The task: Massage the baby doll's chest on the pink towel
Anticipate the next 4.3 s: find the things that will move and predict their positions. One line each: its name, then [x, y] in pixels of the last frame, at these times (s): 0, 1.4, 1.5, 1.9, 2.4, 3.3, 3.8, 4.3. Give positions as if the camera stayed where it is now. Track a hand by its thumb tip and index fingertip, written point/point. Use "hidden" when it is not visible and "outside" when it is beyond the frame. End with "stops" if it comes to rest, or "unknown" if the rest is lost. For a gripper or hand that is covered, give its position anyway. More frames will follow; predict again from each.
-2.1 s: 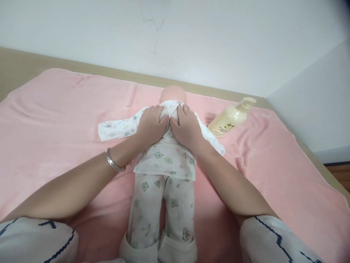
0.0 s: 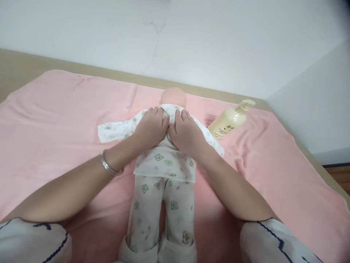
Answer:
left hand: [163, 121]/[163, 126] [164, 120]/[164, 128] [165, 118]/[166, 123] [164, 117]/[166, 118] [164, 120]/[167, 122] [165, 118]/[169, 116] [163, 118]/[165, 120] [164, 118]/[166, 121]
right hand: [172, 123]/[177, 112] [172, 124]/[173, 115] [173, 120]/[174, 114] [173, 120]/[175, 114] [173, 120]/[176, 121] [175, 117]/[177, 112] [172, 124]/[173, 114] [170, 125]/[175, 112]

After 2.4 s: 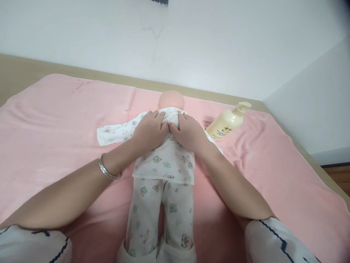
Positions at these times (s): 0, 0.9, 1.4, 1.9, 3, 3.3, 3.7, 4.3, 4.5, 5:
left hand: [163, 122]/[166, 124] [163, 120]/[168, 119] [162, 121]/[164, 122] [162, 121]/[165, 123] [163, 118]/[164, 114] [161, 118]/[163, 114] [161, 118]/[164, 116] [160, 119]/[164, 116] [161, 119]/[164, 116] [177, 122]/[180, 108]
right hand: [172, 122]/[175, 123] [173, 119]/[176, 115] [170, 126]/[172, 116] [169, 128]/[173, 115] [174, 118]/[175, 109] [179, 119]/[173, 106] [174, 125]/[169, 111] [172, 127]/[170, 109] [172, 125]/[168, 107] [219, 90]/[214, 74]

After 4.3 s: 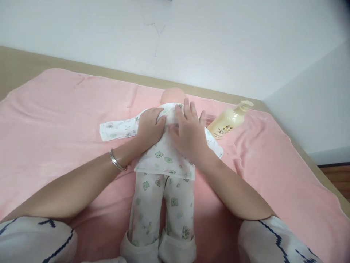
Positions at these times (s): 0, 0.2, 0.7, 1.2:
left hand: [162, 116]/[166, 114] [163, 116]/[165, 114] [180, 119]/[182, 106] [251, 71]/[233, 84]
right hand: [174, 124]/[173, 106] [174, 122]/[170, 104] [223, 88]/[218, 72] [245, 84]/[246, 75]

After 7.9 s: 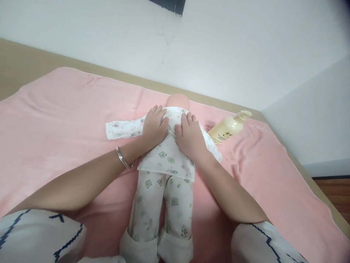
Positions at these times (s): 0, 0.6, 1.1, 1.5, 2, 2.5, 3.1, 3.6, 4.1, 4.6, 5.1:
left hand: [166, 118]/[168, 111] [163, 113]/[167, 110] [163, 111]/[169, 117] [163, 113]/[168, 113] [164, 115]/[168, 112] [165, 118]/[167, 111] [168, 117]/[167, 123] [170, 122]/[168, 130] [174, 124]/[170, 133] [175, 126]/[173, 128] [171, 118]/[168, 124]
right hand: [176, 126]/[179, 114] [170, 132]/[173, 118] [169, 132]/[174, 117] [174, 126]/[174, 114] [177, 120]/[175, 110] [174, 124]/[169, 115] [176, 128]/[183, 121] [179, 123]/[182, 124] [181, 121]/[182, 125] [180, 120]/[183, 122] [178, 124]/[180, 126]

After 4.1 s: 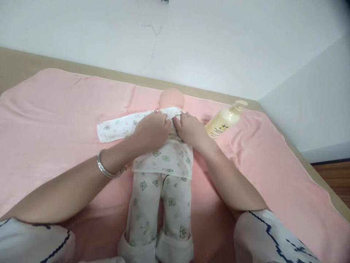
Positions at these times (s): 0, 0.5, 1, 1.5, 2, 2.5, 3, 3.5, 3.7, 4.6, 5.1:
left hand: [168, 121]/[165, 131] [169, 123]/[167, 125] [165, 115]/[163, 122] [165, 116]/[164, 121] [165, 119]/[161, 126] [168, 120]/[166, 125] [167, 119]/[168, 125] [166, 116]/[166, 122] [166, 119]/[169, 123] [162, 116]/[164, 118] [163, 119]/[165, 125]
right hand: [175, 118]/[177, 121] [174, 116]/[178, 118] [172, 120]/[175, 123] [173, 116]/[177, 120] [173, 121]/[177, 124] [174, 117]/[178, 115] [174, 115]/[177, 114] [173, 117]/[175, 115] [174, 117]/[175, 113] [171, 116]/[177, 108] [170, 119]/[174, 114]

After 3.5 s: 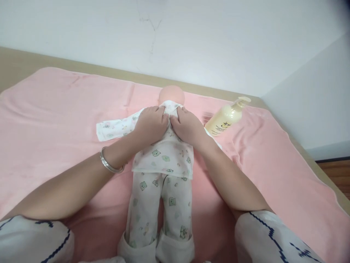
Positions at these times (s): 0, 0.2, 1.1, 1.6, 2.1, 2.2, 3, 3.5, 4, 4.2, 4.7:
left hand: [165, 114]/[166, 120] [166, 117]/[169, 121] [162, 114]/[164, 116] [163, 118]/[165, 123] [169, 121]/[170, 116] [169, 121]/[170, 119] [163, 115]/[163, 122] [167, 119]/[168, 118] [165, 117]/[166, 119] [164, 117]/[165, 122] [163, 113]/[163, 113]
right hand: [173, 115]/[175, 113] [174, 115]/[175, 111] [171, 113]/[177, 106] [170, 117]/[174, 112] [179, 113]/[176, 118] [178, 114]/[175, 119] [172, 121]/[174, 118] [176, 115]/[176, 119] [173, 114]/[176, 114] [173, 116]/[175, 117] [172, 116]/[173, 119]

